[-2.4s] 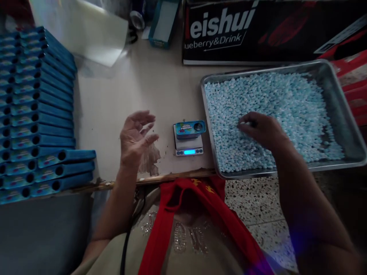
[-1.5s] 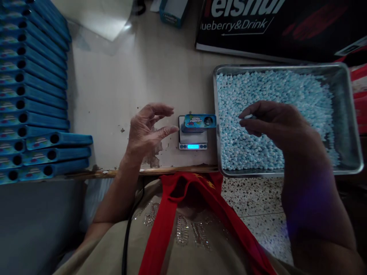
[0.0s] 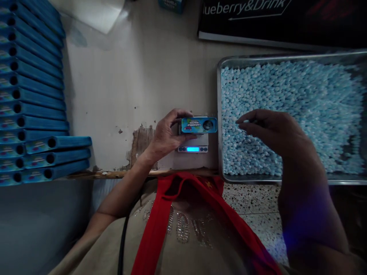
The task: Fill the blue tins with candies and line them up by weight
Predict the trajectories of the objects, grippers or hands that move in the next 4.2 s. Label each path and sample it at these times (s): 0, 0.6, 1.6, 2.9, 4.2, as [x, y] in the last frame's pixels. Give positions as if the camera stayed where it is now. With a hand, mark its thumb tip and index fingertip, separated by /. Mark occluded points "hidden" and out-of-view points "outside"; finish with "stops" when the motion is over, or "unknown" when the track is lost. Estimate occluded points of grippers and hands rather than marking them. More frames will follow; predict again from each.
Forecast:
blue candy tin: [198, 126] [235, 101] [199, 128] stops
left hand: [202, 136]/[192, 118] [228, 112]/[250, 110] [182, 137]/[173, 114] [183, 140]/[189, 139] [223, 130]/[223, 126]
right hand: [237, 126]/[236, 125] [278, 97]/[246, 101] [221, 117]/[219, 116] [213, 157]/[209, 157] [255, 127]/[254, 131]

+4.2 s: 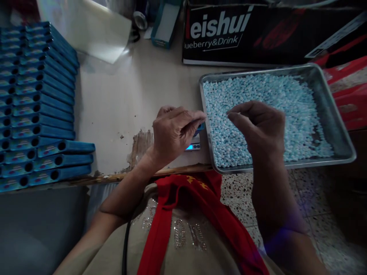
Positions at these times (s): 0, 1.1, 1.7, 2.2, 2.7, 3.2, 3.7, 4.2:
blue candy tin: [199, 127] [199, 127] [195, 127] [68, 141] [45, 145] stops
left hand: [203, 119]/[204, 117] [178, 124]/[177, 114] [196, 137]/[196, 120] [78, 143]/[82, 128] [109, 150]/[110, 138] [148, 135]/[145, 121] [143, 130]/[139, 119] [139, 124]/[136, 113]
right hand: [228, 115]/[227, 119] [246, 120]/[248, 120] [216, 110]/[218, 118] unknown

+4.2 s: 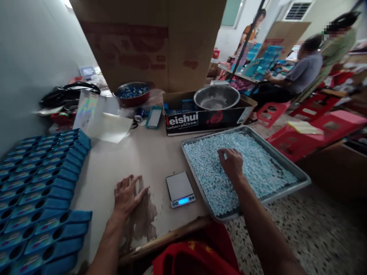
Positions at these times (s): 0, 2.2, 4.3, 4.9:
steel bowl: [216, 98] [216, 98] hidden [134, 77]
left hand: [142, 187]/[139, 177] [145, 180]/[141, 177] [152, 161]/[140, 162] [145, 132]/[141, 135]

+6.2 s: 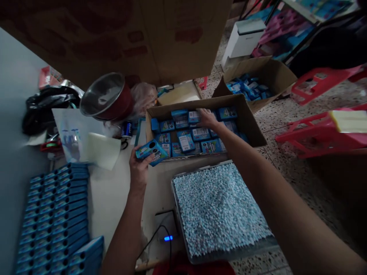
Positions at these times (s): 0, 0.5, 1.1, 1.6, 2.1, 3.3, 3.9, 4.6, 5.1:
blue candy tin: [151, 152] [146, 155] [138, 178] [149, 187] [153, 195] [214, 198] [226, 203] [207, 189] [208, 191]
blue candy tin: [194, 118] [188, 139] [183, 168] [174, 181] [168, 204] [209, 204] [221, 211] [204, 197] [206, 198]
left hand: [156, 153]/[145, 147] [155, 155]/[145, 151] [151, 173]/[142, 167] [151, 185]/[153, 178] [168, 203]/[157, 186] [209, 215]/[206, 194] [219, 222]/[218, 193] [207, 200]/[204, 185] [208, 201]/[203, 184]
right hand: [197, 125]/[198, 111] [185, 155]/[187, 133] [186, 162]/[186, 162] [169, 187]/[173, 186] unknown

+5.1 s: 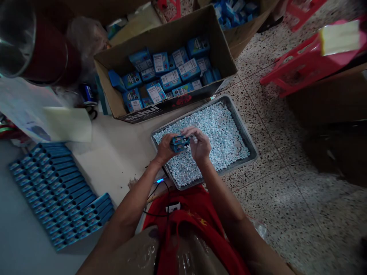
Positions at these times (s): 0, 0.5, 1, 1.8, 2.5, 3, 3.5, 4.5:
blue candy tin: [179, 140] [182, 134] [192, 142] [176, 139] [167, 140] [175, 145] [178, 145] [134, 155]
blue candy tin: [179, 147] [180, 141] [190, 150] [179, 145] [170, 148] [177, 152] [179, 152] [140, 160]
left hand: [183, 149]/[177, 136] [179, 151]/[179, 133] [190, 159]/[190, 138] [186, 148]/[178, 135] [178, 155]/[167, 140] [182, 154]/[175, 141] [183, 158]/[177, 140] [147, 161]/[137, 151]
right hand: [199, 132]/[187, 140] [192, 116]/[195, 116] [200, 123]/[201, 127] [202, 132]/[187, 140] [194, 142]/[197, 134] [193, 135]/[190, 141] unknown

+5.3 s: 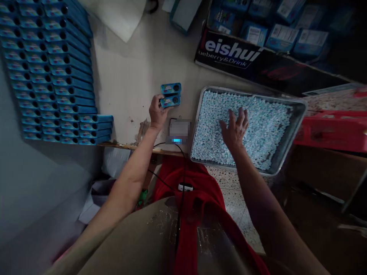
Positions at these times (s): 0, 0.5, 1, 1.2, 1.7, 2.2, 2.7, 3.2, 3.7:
blue candy tin: [170, 101] [178, 130] stops
left hand: [175, 106]/[163, 99] [178, 134]/[173, 123] [161, 137]/[155, 125] [163, 138]/[158, 127] [172, 139]/[168, 126] [171, 138]/[167, 128] [170, 138]/[164, 129] [166, 140]/[162, 131] [162, 137]/[159, 128]

